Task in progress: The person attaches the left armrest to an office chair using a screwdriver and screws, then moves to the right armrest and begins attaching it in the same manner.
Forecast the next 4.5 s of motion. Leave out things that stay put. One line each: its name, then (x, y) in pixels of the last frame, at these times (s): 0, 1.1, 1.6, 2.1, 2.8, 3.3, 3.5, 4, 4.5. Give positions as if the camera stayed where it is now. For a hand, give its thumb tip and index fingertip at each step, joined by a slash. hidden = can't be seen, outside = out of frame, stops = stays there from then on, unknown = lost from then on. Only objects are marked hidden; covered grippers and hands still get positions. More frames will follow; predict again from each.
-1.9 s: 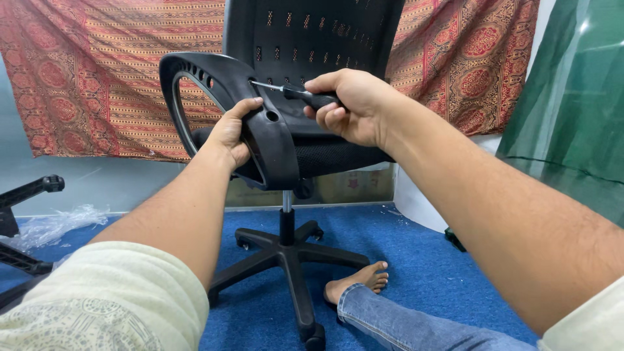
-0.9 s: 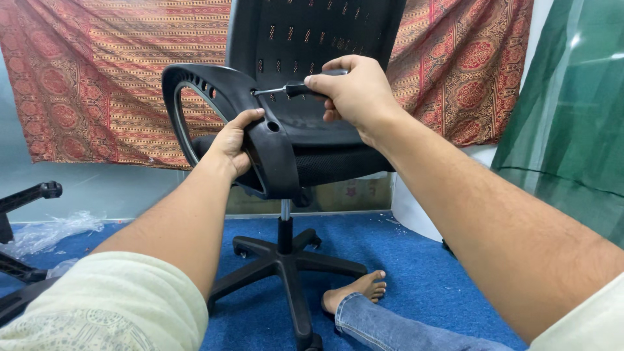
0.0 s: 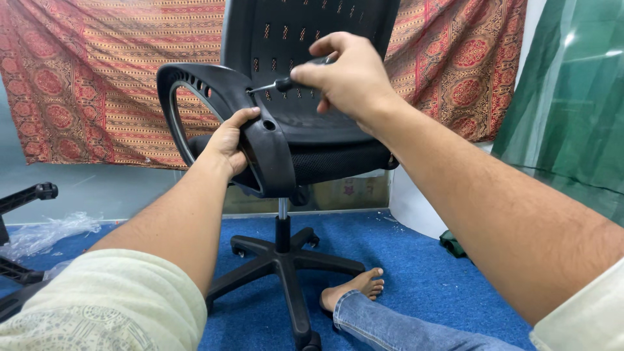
right hand: (298, 74)/(313, 46) (297, 80)/(305, 77) (297, 77)/(317, 59) (306, 77)/(310, 71) (304, 70)/(308, 63) (291, 43)/(316, 54) (291, 75)/(305, 68) (295, 60)/(311, 19) (297, 77)/(311, 65)

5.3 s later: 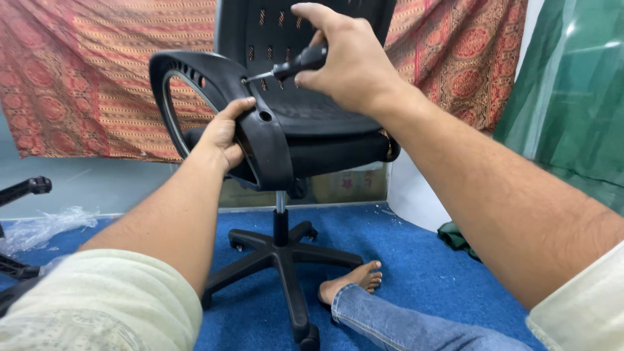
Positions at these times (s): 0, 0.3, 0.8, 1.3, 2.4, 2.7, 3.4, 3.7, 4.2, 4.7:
black-handled screwdriver: (288, 68) (288, 71) (281, 64) (280, 64) (290, 82) (289, 73) (287, 69) (281, 67) (284, 75) (282, 73)
right hand: (297, 76)/(298, 27) (302, 28)/(318, 68) (279, 60)/(302, 9) (286, 59)/(297, 31) (294, 54)/(311, 64) (304, 85)/(302, 42) (295, 56)/(310, 54) (281, 40)/(305, 36) (289, 78)/(301, 51) (290, 61)/(302, 59)

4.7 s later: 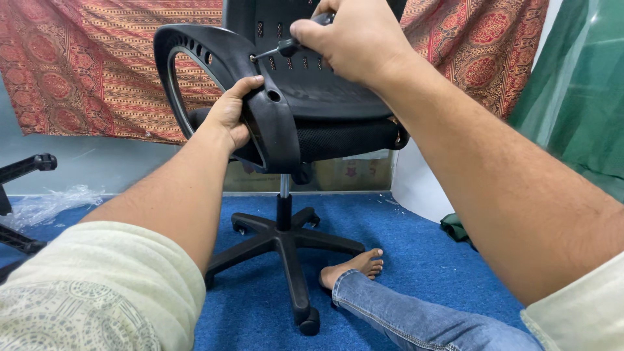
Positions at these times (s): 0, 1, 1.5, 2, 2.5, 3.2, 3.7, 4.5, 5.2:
black-handled screwdriver: (292, 45) (293, 37) (293, 33) (303, 35) (325, 60) (332, 98) (327, 97) (325, 88) (313, 79)
right hand: (301, 31)/(314, 30) (296, 14)/outside (298, 35)/outside (316, 43)/outside (337, 53)/(344, 39) (355, 75)/(358, 85) (344, 87)/(349, 115) (337, 89)/(350, 81) (321, 74)/(337, 65)

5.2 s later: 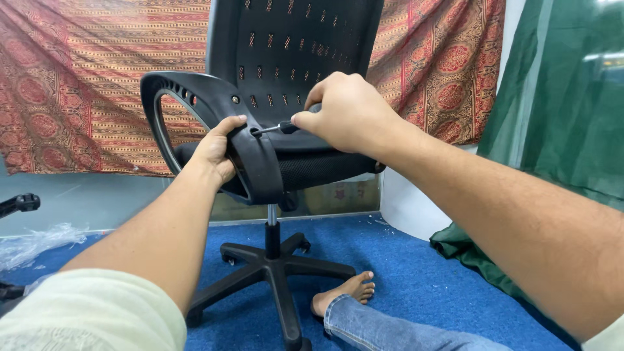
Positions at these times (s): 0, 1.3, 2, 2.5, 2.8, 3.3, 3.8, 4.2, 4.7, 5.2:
black-handled screwdriver: (291, 125) (299, 130) (302, 138) (300, 127) (301, 126) (304, 115) (318, 135) (314, 135) (318, 141) (319, 143)
right hand: (297, 121)/(312, 111) (311, 140)/(308, 121) (308, 140)/(306, 138) (314, 125)/(314, 115) (317, 131)/(307, 115) (320, 102)/(312, 102) (331, 120)/(336, 140) (323, 123)/(332, 130) (331, 129)/(340, 144) (331, 131)/(338, 144)

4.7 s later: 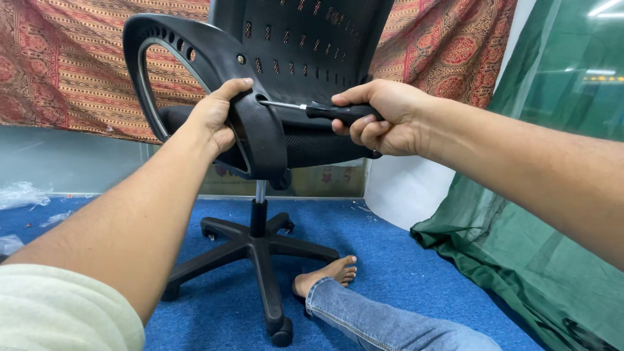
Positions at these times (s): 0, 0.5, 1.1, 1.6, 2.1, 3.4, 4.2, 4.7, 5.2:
black-handled screwdriver: (322, 110) (323, 112) (314, 90) (313, 88) (320, 94) (313, 88) (320, 94) (316, 83) (322, 95)
right hand: (338, 98)/(345, 116) (337, 100)/(343, 116) (325, 79)/(327, 87) (324, 75)/(316, 74) (330, 75)/(332, 99) (327, 88)/(331, 83) (344, 66)/(347, 94) (330, 93)/(327, 43) (337, 75)/(340, 89)

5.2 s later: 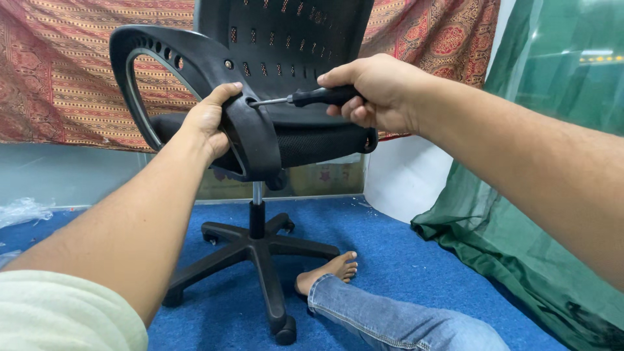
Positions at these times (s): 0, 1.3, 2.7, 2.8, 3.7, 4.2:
right hand: (322, 77)/(326, 91) (334, 102)/(306, 74) (313, 80)/(319, 87) (318, 76)/(327, 101) (317, 76)/(323, 109) (313, 110)/(300, 76)

